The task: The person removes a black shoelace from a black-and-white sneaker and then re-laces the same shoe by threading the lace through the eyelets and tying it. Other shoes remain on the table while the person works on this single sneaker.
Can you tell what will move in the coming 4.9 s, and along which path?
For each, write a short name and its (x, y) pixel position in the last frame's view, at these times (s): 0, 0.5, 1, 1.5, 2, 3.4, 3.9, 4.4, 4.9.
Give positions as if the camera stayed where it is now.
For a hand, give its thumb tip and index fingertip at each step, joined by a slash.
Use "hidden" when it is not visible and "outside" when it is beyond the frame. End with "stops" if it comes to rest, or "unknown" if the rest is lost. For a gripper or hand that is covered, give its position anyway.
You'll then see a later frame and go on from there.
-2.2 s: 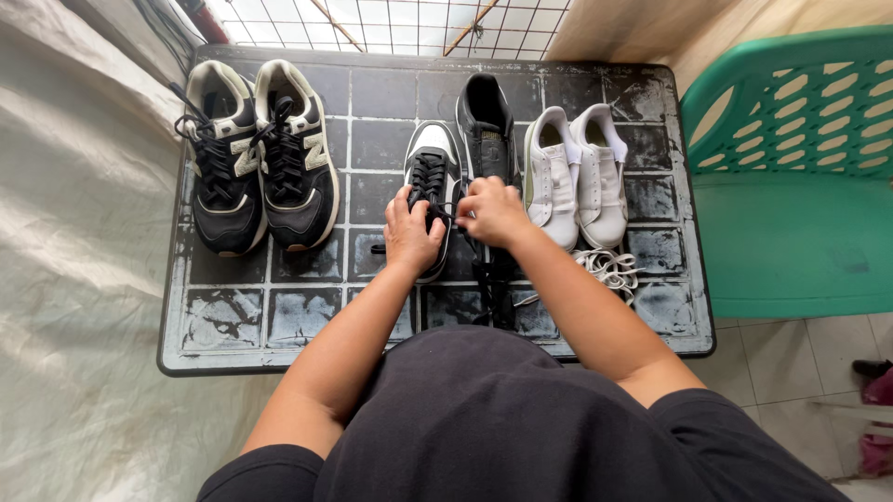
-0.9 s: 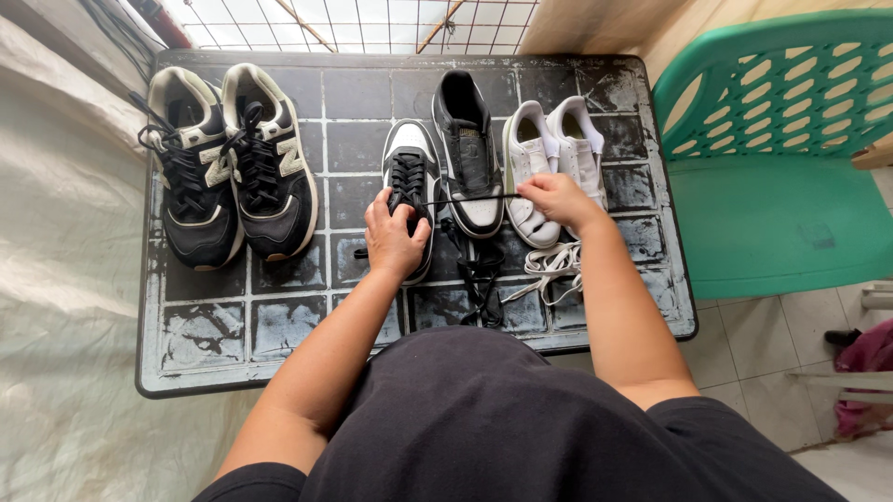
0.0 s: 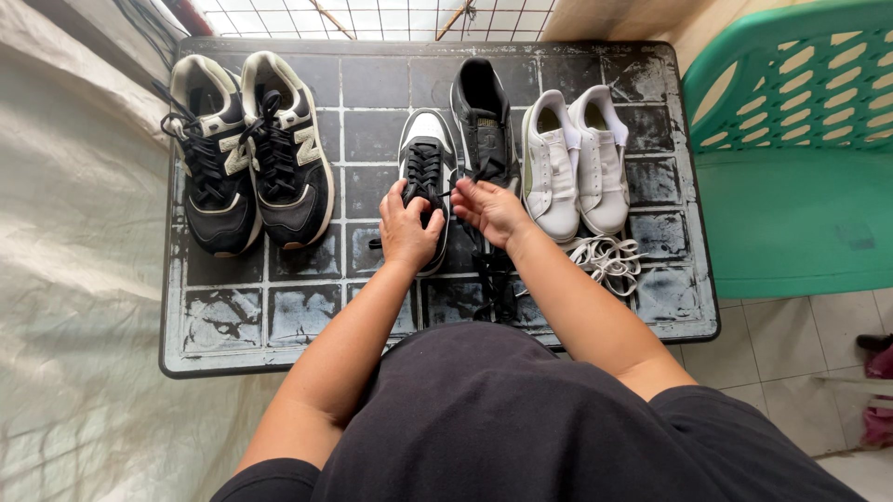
black-and-white sneaker: (426, 184) (426, 185) (426, 184) (424, 185) (430, 191) (420, 188) (411, 196) stops
black shoelace: (430, 179) (431, 180) (429, 178) (426, 179) (429, 179) (412, 177) (408, 194) (413, 188) (399, 217)
left hand: (441, 213)/(428, 211) (441, 214)/(429, 210) (437, 216)/(425, 212) (431, 211)/(428, 204) (417, 224)/(415, 221) (410, 223)/(404, 222) (400, 289)/(396, 288) (419, 239)/(416, 247) (481, 201)/(480, 182)
right hand: (467, 178)/(459, 186) (454, 204)/(451, 201) (440, 207)/(441, 203) (442, 205)/(439, 203) (430, 214)/(446, 200) (434, 220)/(451, 187) (434, 213)/(446, 212) (464, 194)/(459, 206) (368, 173)/(373, 173)

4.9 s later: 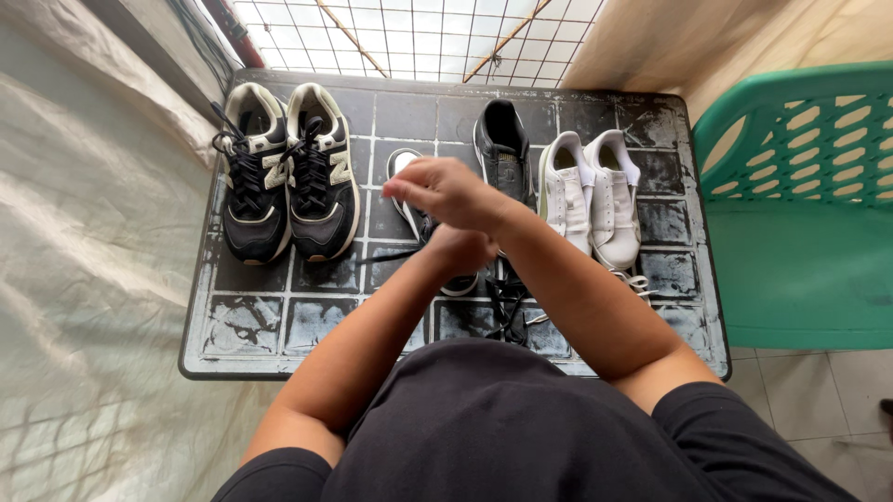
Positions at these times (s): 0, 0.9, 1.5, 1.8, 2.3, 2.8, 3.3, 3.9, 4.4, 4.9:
black shoelace: (419, 240) (424, 204) (434, 206) (436, 211) (436, 211) (435, 209) (433, 205) (450, 200) (439, 202) (439, 202)
left hand: (497, 230)/(497, 213) (438, 230)/(435, 232) (433, 211)/(431, 218) (419, 231)/(416, 234) (424, 223)/(419, 229) (418, 222)/(413, 226) (425, 218)/(416, 230) (459, 166)/(465, 166) (440, 207)/(441, 205) (444, 221)/(447, 216)
right hand: (394, 195)/(398, 196) (443, 209)/(433, 197) (445, 232)/(440, 211) (498, 222)/(499, 217) (453, 252)/(468, 228) (465, 222)/(463, 225) (441, 204)/(436, 206) (443, 213)/(441, 216) (444, 203)/(448, 205) (449, 226)/(462, 209)

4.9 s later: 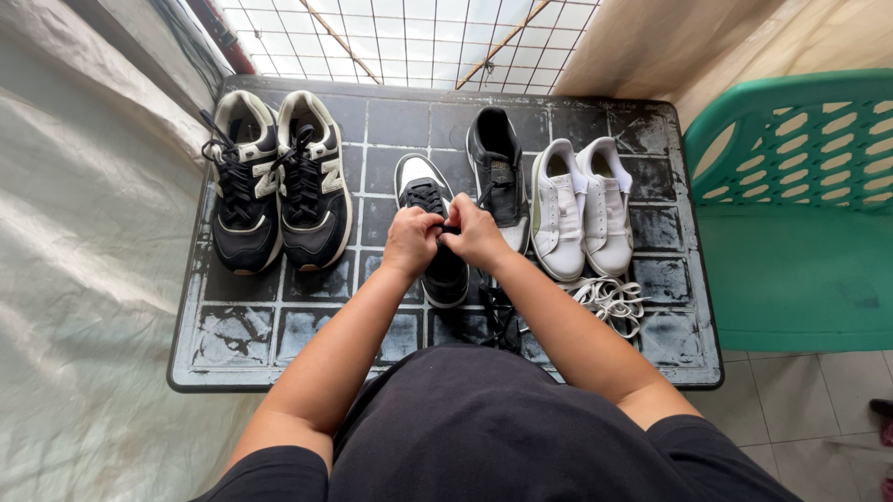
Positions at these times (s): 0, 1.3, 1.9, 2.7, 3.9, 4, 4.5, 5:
black-and-white sneaker: (434, 231) (434, 231) (434, 231) (434, 231) (443, 258) (444, 260) (378, 213) (385, 197)
black shoelace: (433, 209) (430, 211) (430, 215) (434, 233) (374, 162) stops
left hand: (438, 228)/(440, 222) (438, 226)/(441, 226) (424, 214)/(423, 210) (426, 202)/(435, 188) (424, 278)/(432, 200) (440, 294)/(443, 206) (394, 185)/(335, 152) (399, 169)/(347, 126)
right hand: (442, 233)/(455, 216) (445, 238)/(458, 234) (450, 260)/(453, 256) (429, 259)/(439, 261) (488, 252)/(471, 237) (490, 236)/(466, 231) (392, 164)/(391, 141) (478, 188)/(496, 165)

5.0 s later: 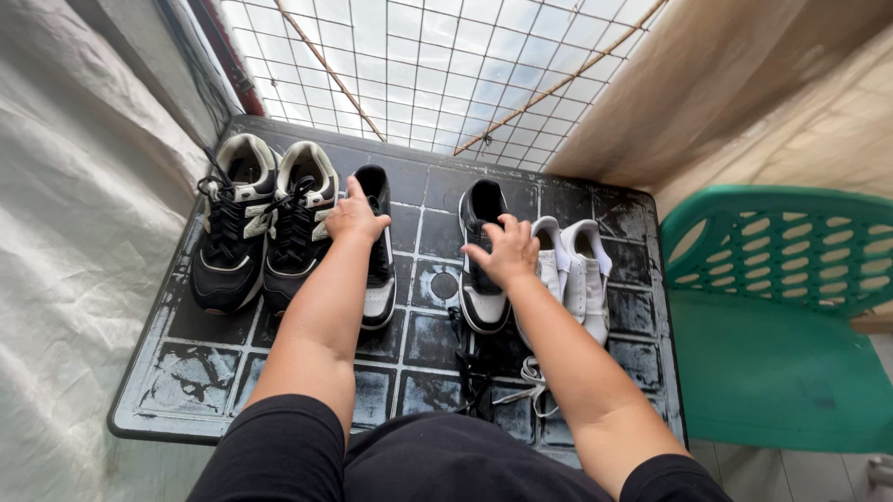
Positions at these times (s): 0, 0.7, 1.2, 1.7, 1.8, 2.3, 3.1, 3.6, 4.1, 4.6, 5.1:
black-and-white sneaker: (374, 251) (369, 227) stops
black-and-white sneaker: (484, 255) (445, 272) (385, 359) (386, 344) (386, 346) (392, 342) (418, 327) stops
black shoelace: (474, 374) (474, 374) (474, 374) (474, 374) (474, 374) (475, 376) (490, 343) (471, 227) (448, 275) (446, 222) (498, 312)
left hand: (390, 222)/(346, 175) (306, 219)/(302, 216) (391, 298)/(382, 261) (383, 279)/(389, 248) (391, 274)/(392, 248) (388, 332)/(416, 309) (466, 234)/(469, 235) (174, 162)/(205, 156) (431, 247)/(441, 241) (175, 180)/(171, 188) (434, 288)/(434, 300)
right hand: (465, 250)/(484, 230) (462, 285)/(460, 269) (415, 371)/(402, 369) (431, 329)/(410, 329) (456, 306)/(434, 294) (457, 311)/(465, 306) (473, 246)/(463, 257) (519, 228)/(524, 247) (446, 237)/(451, 256) (572, 212)/(582, 238) (520, 253)/(517, 251)

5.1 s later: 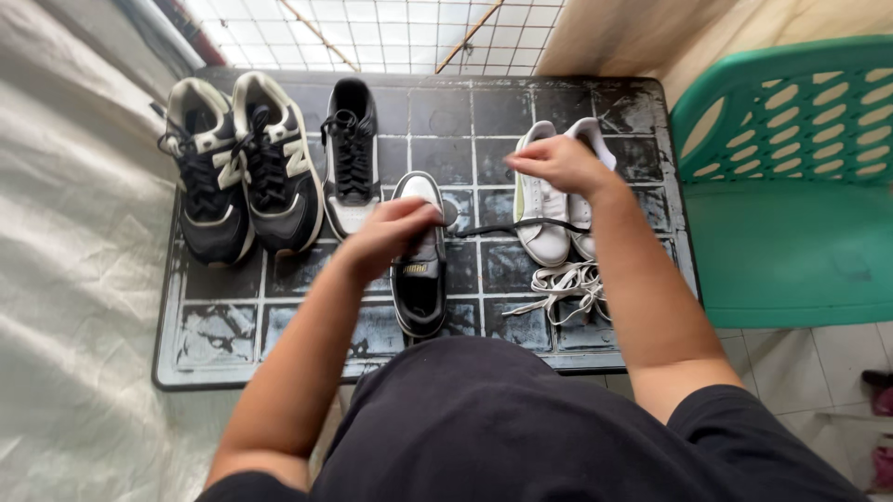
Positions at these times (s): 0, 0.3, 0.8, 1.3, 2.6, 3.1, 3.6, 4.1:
black shoelace: (495, 227) (487, 224) (520, 222) (537, 224) (526, 226) (479, 225) (497, 224) (501, 224)
left hand: (431, 215)/(434, 228) (487, 177)/(499, 190) (454, 209)/(454, 204) (426, 231)/(421, 223) (343, 192)/(339, 186) (423, 228)/(404, 211) (405, 221)/(407, 212) (413, 221)/(409, 211)
right hand: (518, 167)/(515, 166) (480, 150)/(474, 155) (474, 164)/(469, 161) (434, 217)/(432, 213) (383, 198)/(380, 174) (564, 92)/(560, 100) (416, 213)/(417, 207) (416, 218)/(427, 197)

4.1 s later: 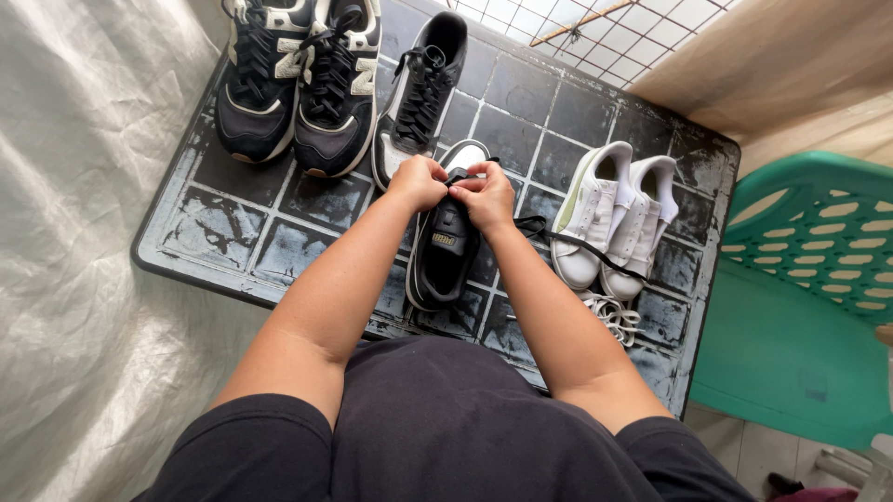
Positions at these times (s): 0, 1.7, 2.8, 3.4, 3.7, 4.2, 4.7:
black shoelace: (534, 227) (507, 217) (413, 159) (493, 184) (528, 101) (436, 106) (454, 119)
left hand: (445, 188)/(444, 177) (352, 64)/(348, 62) (288, 77)/(282, 83) outside outside (407, 115)/(410, 117) (452, 40)/(452, 35)
right hand: (450, 187)/(469, 170) (448, 191)/(443, 168) (444, 187)/(458, 154) (623, 59)/(645, 99) outside outside (476, 24)/(480, 23)

